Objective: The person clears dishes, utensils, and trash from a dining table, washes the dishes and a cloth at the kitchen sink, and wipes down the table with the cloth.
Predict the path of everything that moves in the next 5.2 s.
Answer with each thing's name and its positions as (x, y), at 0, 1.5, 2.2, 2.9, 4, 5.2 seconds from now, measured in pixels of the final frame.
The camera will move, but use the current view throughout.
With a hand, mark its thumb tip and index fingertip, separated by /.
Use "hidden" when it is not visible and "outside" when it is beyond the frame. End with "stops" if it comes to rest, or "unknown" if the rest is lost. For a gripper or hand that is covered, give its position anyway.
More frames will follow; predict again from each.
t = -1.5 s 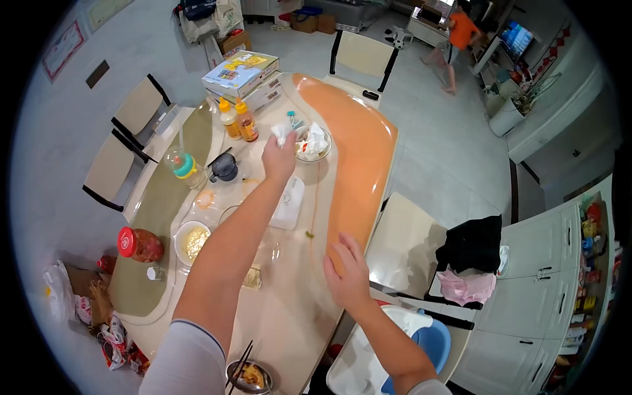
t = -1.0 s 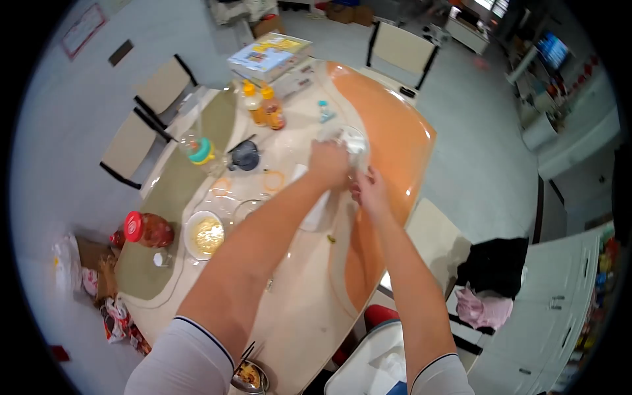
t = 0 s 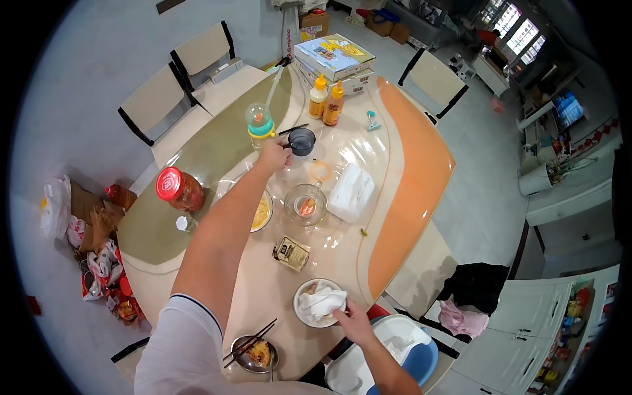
white ceramic bowl: (320, 303) (303, 298) stops
crumpled white tissues: (323, 302) (305, 299) stops
dark gray cup with handle: (301, 142) (303, 333) (313, 332) (330, 324) outside (526, 378)
small clear bottle with white cap: (185, 224) (181, 224) hidden hidden outside (498, 336)
thin black pen-like stick: (293, 129) (293, 129) (293, 129) (323, 129) outside (506, 337)
left hand: (291, 151)/(290, 152) (189, 229)/(173, 223) (263, 162)/(267, 162) (317, 138)/(314, 136) outside (506, 333)/(505, 334)
right hand: (335, 309)/(337, 294) (292, 343)/(317, 316) (301, 343)/(327, 316) (318, 341)/(347, 309) outside (521, 381)/(531, 375)

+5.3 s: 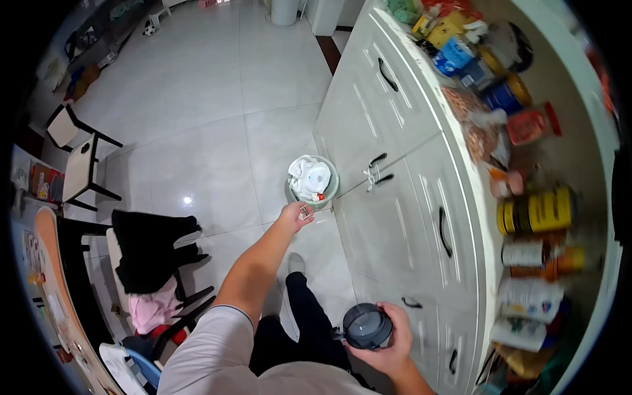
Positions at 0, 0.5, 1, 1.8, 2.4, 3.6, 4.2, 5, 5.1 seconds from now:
dark gray cup with handle: (366, 327) (343, 229) outside hidden hidden hidden hidden hidden hidden
thin black pen-like stick: (304, 210) (302, 165) hidden hidden hidden hidden hidden hidden hidden
small green food scrap: hidden hidden hidden hidden hidden (67, 318) (72, 349) hidden hidden
left hand: (303, 202)/(306, 203) (285, 213)/(291, 214) outside/(149, 388) unknown
right hand: (349, 341)/(385, 308) (332, 258)/(354, 206) outside/(115, 391) unknown

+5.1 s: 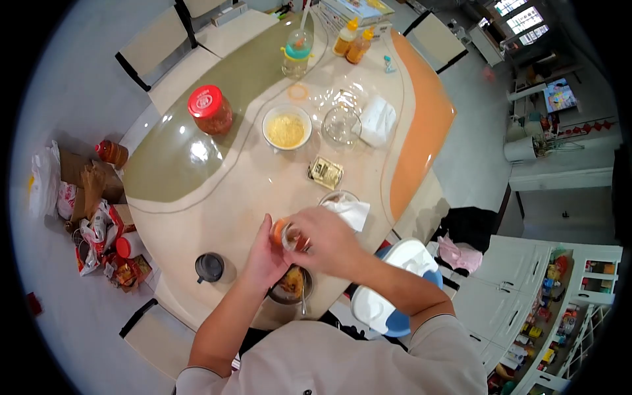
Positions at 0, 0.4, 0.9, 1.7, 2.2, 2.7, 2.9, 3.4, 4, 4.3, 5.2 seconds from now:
dark gray cup with handle: (209, 267) (209, 267) (209, 267) (209, 267) (209, 267) (209, 267) (209, 267) (209, 267) (205, 267) (209, 274) outside
small clear jar with orange cap: (289, 235) (257, 295) (261, 357) (339, 215) (343, 214) (347, 213) (347, 213) (347, 213) (347, 213) (347, 213) hidden
steel bowl with leftovers: (289, 284) (289, 284) (289, 284) (289, 284) (289, 284) (289, 284) (289, 284) (289, 284) (288, 283) (291, 287) outside
pair of black chopsticks: (283, 272) (283, 272) (283, 272) (283, 272) (283, 272) (283, 272) (284, 271) (309, 285) (309, 257) (310, 257) (256, 380)
metal spoon: (304, 298) (304, 298) (304, 298) (304, 298) (304, 298) (304, 298) (304, 298) (304, 297) (303, 296) (306, 300) outside
left hand: (269, 219)/(291, 227) (255, 272)/(271, 281) (264, 349)/(279, 350) (356, 220)/(343, 215) (357, 216)/(347, 204) (254, 290)/(251, 283) (270, 300)/(261, 291) (285, 326)/(283, 319) (208, 281)/(208, 282) (211, 287)/(216, 290) outside
right hand: (294, 249)/(295, 216) (341, 229)/(368, 197) (373, 303)/(373, 295) (369, 285)/(370, 272) (356, 222)/(360, 205) (338, 262)/(349, 248) (311, 291)/(319, 283) (291, 316)/(296, 311) (309, 286)/(310, 285) (314, 290)/(315, 284) outside

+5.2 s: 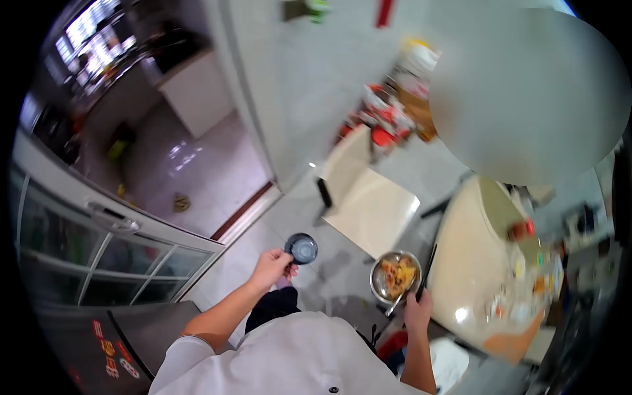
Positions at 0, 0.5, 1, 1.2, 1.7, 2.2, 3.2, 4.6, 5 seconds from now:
dark gray cup with handle: (301, 249) (181, 170) (134, 132) (124, 124) (107, 101) (107, 82) (115, 72) hidden hidden
steel bowl with leftovers: (396, 276) (233, 156) (165, 98) (151, 90) (137, 80) (141, 66) (153, 54) (153, 54) hidden
pair of black chopsticks: (427, 276) (243, 131) (168, 82) (154, 77) (140, 70) (144, 60) hidden hidden hidden
metal spoon: (395, 303) (237, 167) (169, 98) (154, 91) (139, 81) (141, 70) (147, 56) hidden hidden
left hand: (290, 256)/(291, 262) (175, 177)/(176, 182) (130, 134)/(133, 135) (120, 126)/(123, 126) (105, 103)/(106, 103) (105, 83)/(106, 84) (115, 74)/(114, 74) (147, 43)/(149, 42) (137, 65)/(142, 67)
right hand: (412, 292)/(410, 288) (241, 151)/(240, 154) (169, 89)/(170, 91) (155, 83)/(156, 85) (140, 75)/(141, 76) (142, 65)/(143, 67) (145, 57)/(145, 59) (121, 87)/(122, 89) (123, 82)/(124, 84)

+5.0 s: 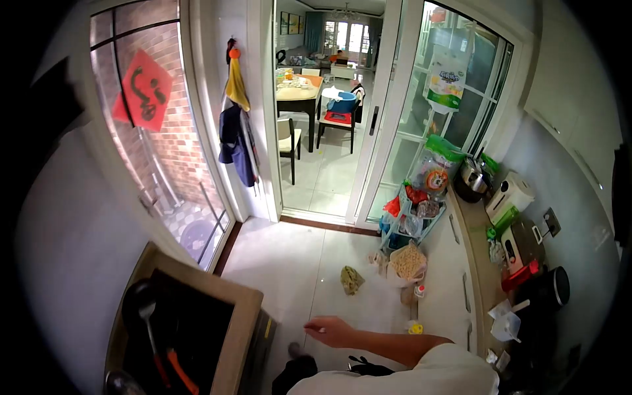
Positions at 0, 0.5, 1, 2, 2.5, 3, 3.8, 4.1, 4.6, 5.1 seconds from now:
white ceramic bowl: hidden hidden (304, 86) (304, 86) (304, 86) (310, 83) (376, 82) (389, 86) (399, 96) (402, 109)
crumpled white tissues: hidden hidden hidden (304, 84) (304, 84) (309, 81) (376, 80) (389, 84) (399, 95) (399, 103)
small clear jar with orange cap: hidden hidden hidden (305, 83) (305, 83) (311, 81) (377, 84) (390, 89) (400, 99) (400, 112)
left hand: (235, 384)/(231, 381) (297, 174)/(295, 181) (297, 131)/(295, 134) (301, 88)/(301, 90) (302, 85)/(299, 87) (309, 81)/(308, 82) (377, 79)/(378, 76) (389, 83)/(390, 81) (399, 93)/(400, 92) (401, 107)/(402, 108)
right hand: (308, 330)/(308, 327) (339, 191)/(338, 194) (320, 106)/(318, 109) (323, 81)/(323, 83) (310, 82)/(312, 84) (313, 81)/(312, 83) (376, 83)/(377, 85) (389, 87)/(390, 89) (399, 97)/(402, 100) (399, 108)/(403, 110)

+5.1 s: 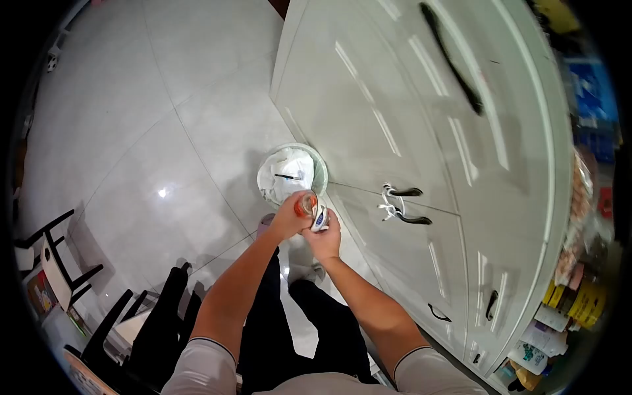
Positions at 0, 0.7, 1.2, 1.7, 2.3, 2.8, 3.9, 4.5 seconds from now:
white ceramic bowl: (318, 215) (322, 188) (317, 195) outside outside outside hidden hidden
crumpled white tissues: (310, 256) (288, 168) (296, 162) hidden hidden hidden hidden hidden
small clear jar with orange cap: (305, 205) (288, 157) (288, 157) (288, 157) hidden hidden hidden hidden
left hand: (314, 222)/(310, 199) (294, 189)/(289, 164) (294, 176)/(288, 160) outside outside outside unknown
right hand: (305, 227)/(326, 209) (311, 196)/(334, 191) (320, 211)/(327, 198) outside outside unknown

